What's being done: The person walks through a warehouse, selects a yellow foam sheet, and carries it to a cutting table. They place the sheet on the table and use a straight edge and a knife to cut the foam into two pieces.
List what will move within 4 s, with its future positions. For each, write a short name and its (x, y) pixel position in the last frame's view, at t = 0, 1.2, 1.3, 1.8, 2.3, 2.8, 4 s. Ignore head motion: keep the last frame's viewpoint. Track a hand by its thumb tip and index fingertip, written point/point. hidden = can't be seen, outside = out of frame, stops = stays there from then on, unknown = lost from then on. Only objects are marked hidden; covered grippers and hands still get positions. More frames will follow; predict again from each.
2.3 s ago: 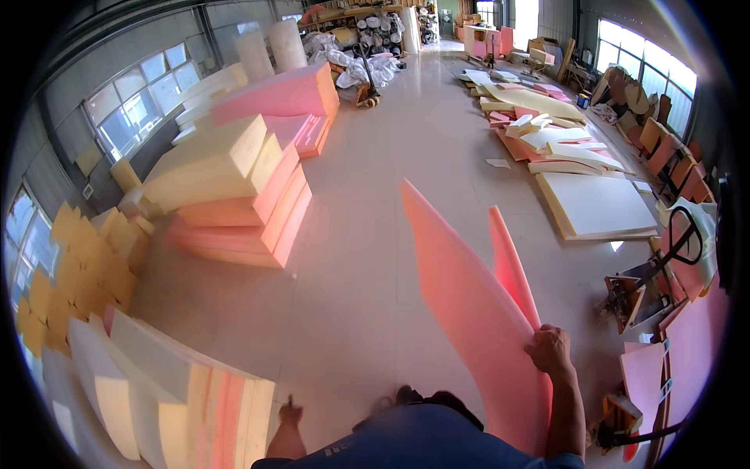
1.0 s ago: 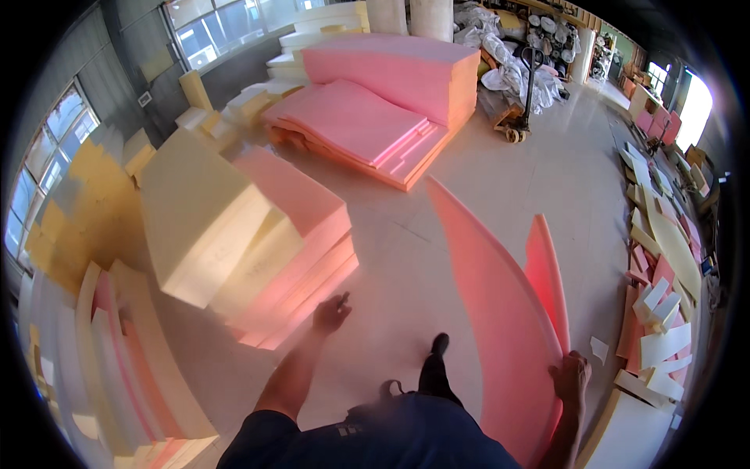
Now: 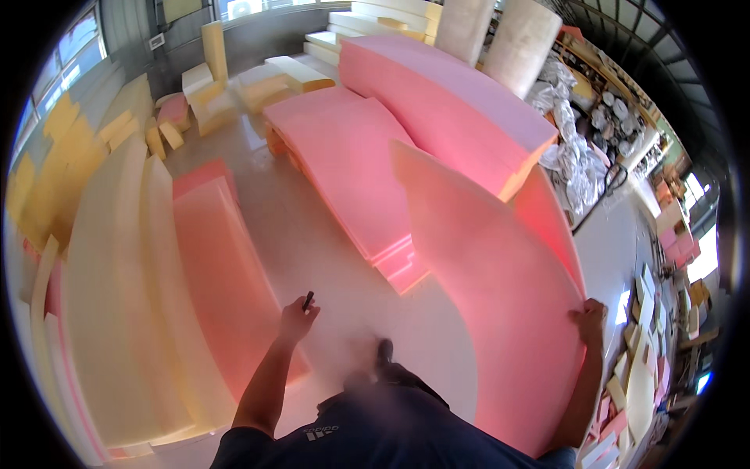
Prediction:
large pink foam sheet: (504, 287) (356, 95) (330, 71) (317, 103) (336, 131) (350, 120) (394, 145)
notched pink foam sheet: (548, 223) (345, 56) (340, 87) (343, 138) (377, 85) (397, 53) (368, 137)
black marker pen: (308, 301) (311, 57) (300, 104) (249, 203) (307, 146) (315, 165) (304, 157)
left hand: (318, 308)/(312, 303) (309, 43)/(311, 48) (296, 93)/(298, 97) (257, 196)/(258, 199) (319, 144)/(312, 150) (322, 154)/(320, 154) (314, 157)/(311, 161)
right hand: (574, 316)/(586, 319) (366, 79)/(364, 76) (339, 119)/(340, 118) (313, 165)/(313, 166) (400, 76)/(406, 69) (411, 32)/(412, 24) (386, 191)/(387, 194)

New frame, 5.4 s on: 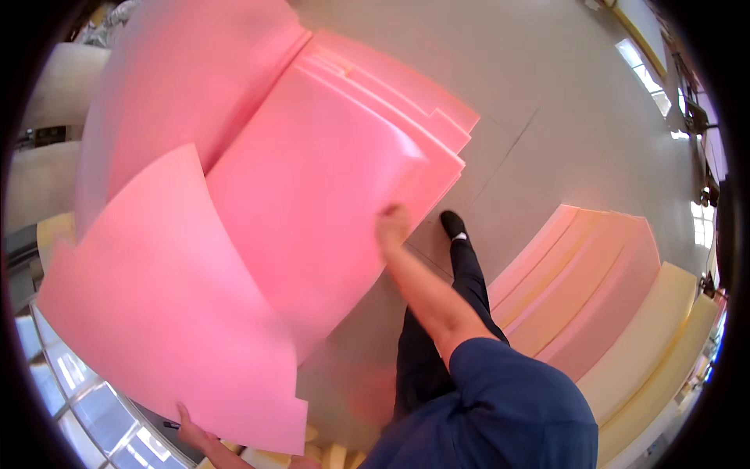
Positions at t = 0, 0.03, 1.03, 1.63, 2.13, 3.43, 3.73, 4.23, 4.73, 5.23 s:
notched pink foam sheet: (176, 305) (172, 301) (190, 271) (232, 219) (218, 215) (271, 230) (271, 230) (271, 230) hidden hidden
black marker pen: (172, 424) (168, 423) (162, 424) (180, 346) (209, 393) (335, 333) (426, 246) (539, 116) (672, 73) (702, 132)
left hand: (178, 401)/(184, 400) (176, 400)/(182, 399) (170, 403)/(161, 399) (177, 340)/(178, 345) (196, 387)/(197, 375) (336, 357)/(335, 350) (469, 270)/(461, 259) (539, 119)/(527, 114) (665, 70)/(671, 75) (626, 60)/(622, 55)
right hand: (378, 212)/(383, 210) (354, 213)/(356, 210) (311, 307)/(331, 301) (150, 248)/(190, 243) (233, 324)/(237, 320) (325, 306)/(336, 313) (461, 217)/(461, 236) (647, 111)/(644, 107) (662, 144)/(660, 146) (705, 151)/(703, 152)

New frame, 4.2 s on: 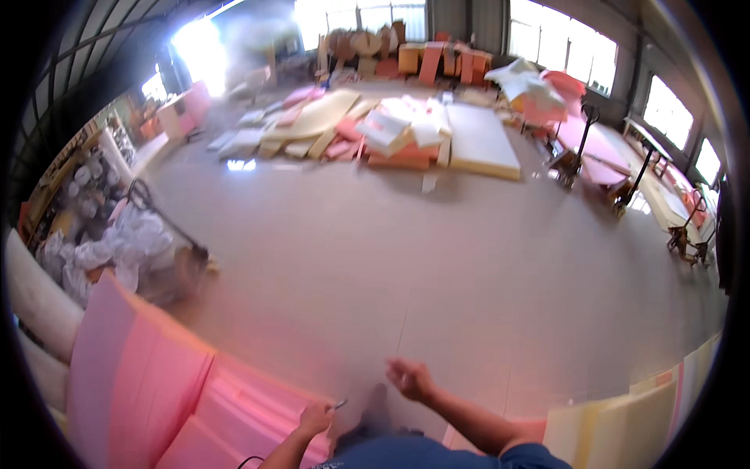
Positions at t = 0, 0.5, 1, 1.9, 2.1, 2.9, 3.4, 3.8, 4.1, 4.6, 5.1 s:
black marker pen: (337, 406) (463, 241) (546, 217) (608, 196) (622, 202) (659, 221) hidden hidden hidden hidden (709, 260)
left hand: (334, 411)/(330, 407) (452, 250)/(462, 244) (442, 248)/(440, 243) (607, 202)/(609, 201) (596, 208)/(596, 208) (657, 224)/(657, 225) (646, 226)/(644, 226) (669, 235)/(668, 235) (689, 247)/(689, 248) (685, 246)/(684, 246) (709, 261)/(709, 263)
right hand: (389, 373)/(391, 366) (481, 321)/(483, 322) (554, 236)/(553, 238) (615, 232)/(615, 236) (638, 227)/(642, 231) (645, 304)/(644, 308) (686, 267)/(690, 270) (682, 280)/(681, 283) (685, 289)/(685, 292) (706, 290)/(705, 291) (705, 299)/(705, 300)

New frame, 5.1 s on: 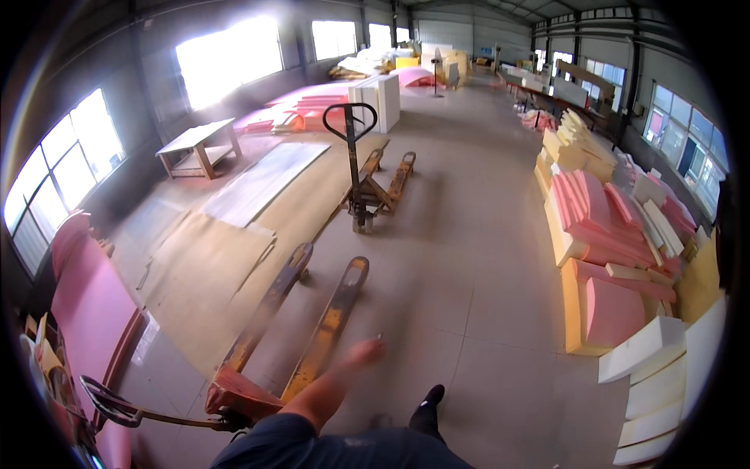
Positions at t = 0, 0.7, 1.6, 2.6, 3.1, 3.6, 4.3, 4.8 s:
black marker pen: (379, 339) hidden hidden (482, 138) (493, 131) (502, 126) (513, 100) (495, 113)
left hand: (382, 349)/(385, 348) (379, 315)/(376, 318) (441, 192)/(439, 195) (484, 139)/(483, 142) (494, 131)/(493, 132) (502, 127)/(501, 127) (512, 99)/(512, 102) (497, 113)/(496, 114)
right hand: outside (519, 293)/(517, 295) (515, 179)/(515, 182) (528, 150)/(527, 153) (537, 160)/(537, 161) (539, 138)/(539, 140) (535, 131)/(536, 132) (524, 109)/(525, 111)

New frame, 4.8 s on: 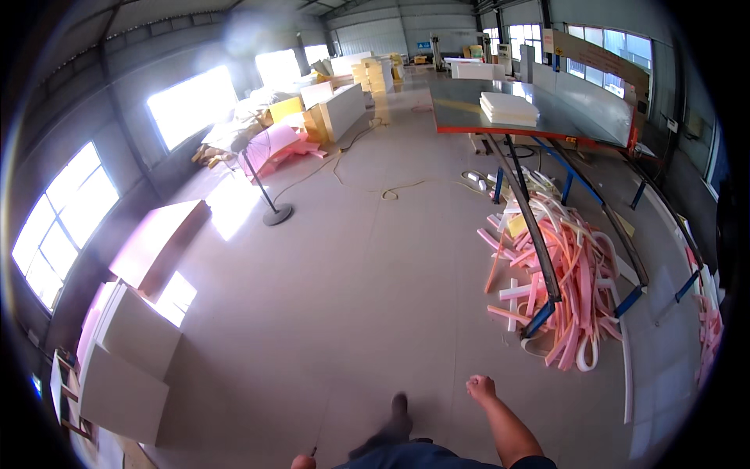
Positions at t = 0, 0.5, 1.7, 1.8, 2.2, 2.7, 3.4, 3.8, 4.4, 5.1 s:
black marker pen: (313, 453) (364, 291) (387, 153) (389, 146) (376, 158) (379, 127) (394, 104) (401, 94) (381, 105) (390, 79)
left hand: (314, 464)/(311, 462) (361, 297)/(359, 300) (386, 154)/(385, 157) (389, 146)/(388, 149) (376, 158)/(375, 161) (381, 128)/(379, 129) (380, 117)/(379, 123) (402, 93)/(399, 97) (382, 104)/(380, 107) (391, 80)/(390, 79)
right hand: (469, 382)/(471, 382) (485, 354)/(488, 354) (454, 186)/(455, 188) (458, 172)/(460, 173) (436, 128)/(437, 125) (427, 116)/(427, 116) (411, 105)/(411, 106) (405, 88)/(406, 90) (403, 88)/(405, 89) (416, 95)/(417, 95)

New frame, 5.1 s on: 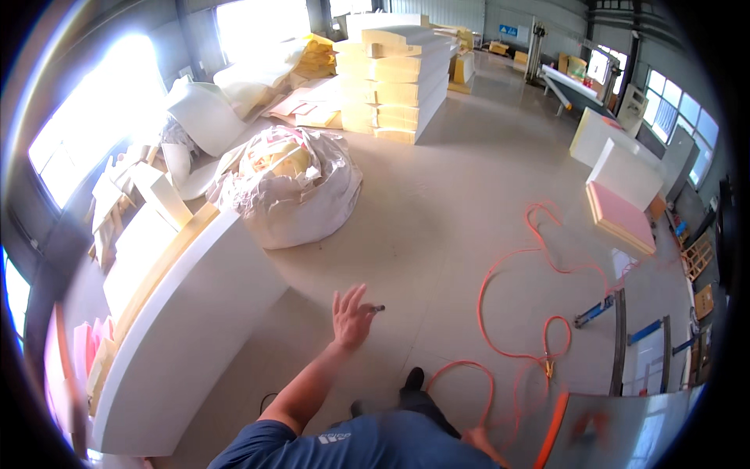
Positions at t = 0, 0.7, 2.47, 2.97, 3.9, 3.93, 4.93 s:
black marker pen: (374, 308) (352, 225) hidden (306, 105) (272, 119) (269, 120) (212, 130)
left hand: (375, 312)/(371, 304) (356, 225)/(352, 230) (336, 123)/(334, 127) (308, 103)/(307, 107) (275, 117)/(275, 120) (271, 117)/(271, 121) (214, 129)/(216, 128)
right hand: (468, 427)/(468, 430) (474, 251)/(476, 255) (381, 102)/(381, 103) (338, 95)/(339, 96) (287, 99)/(288, 99) (285, 99)/(286, 100) (242, 108)/(244, 109)

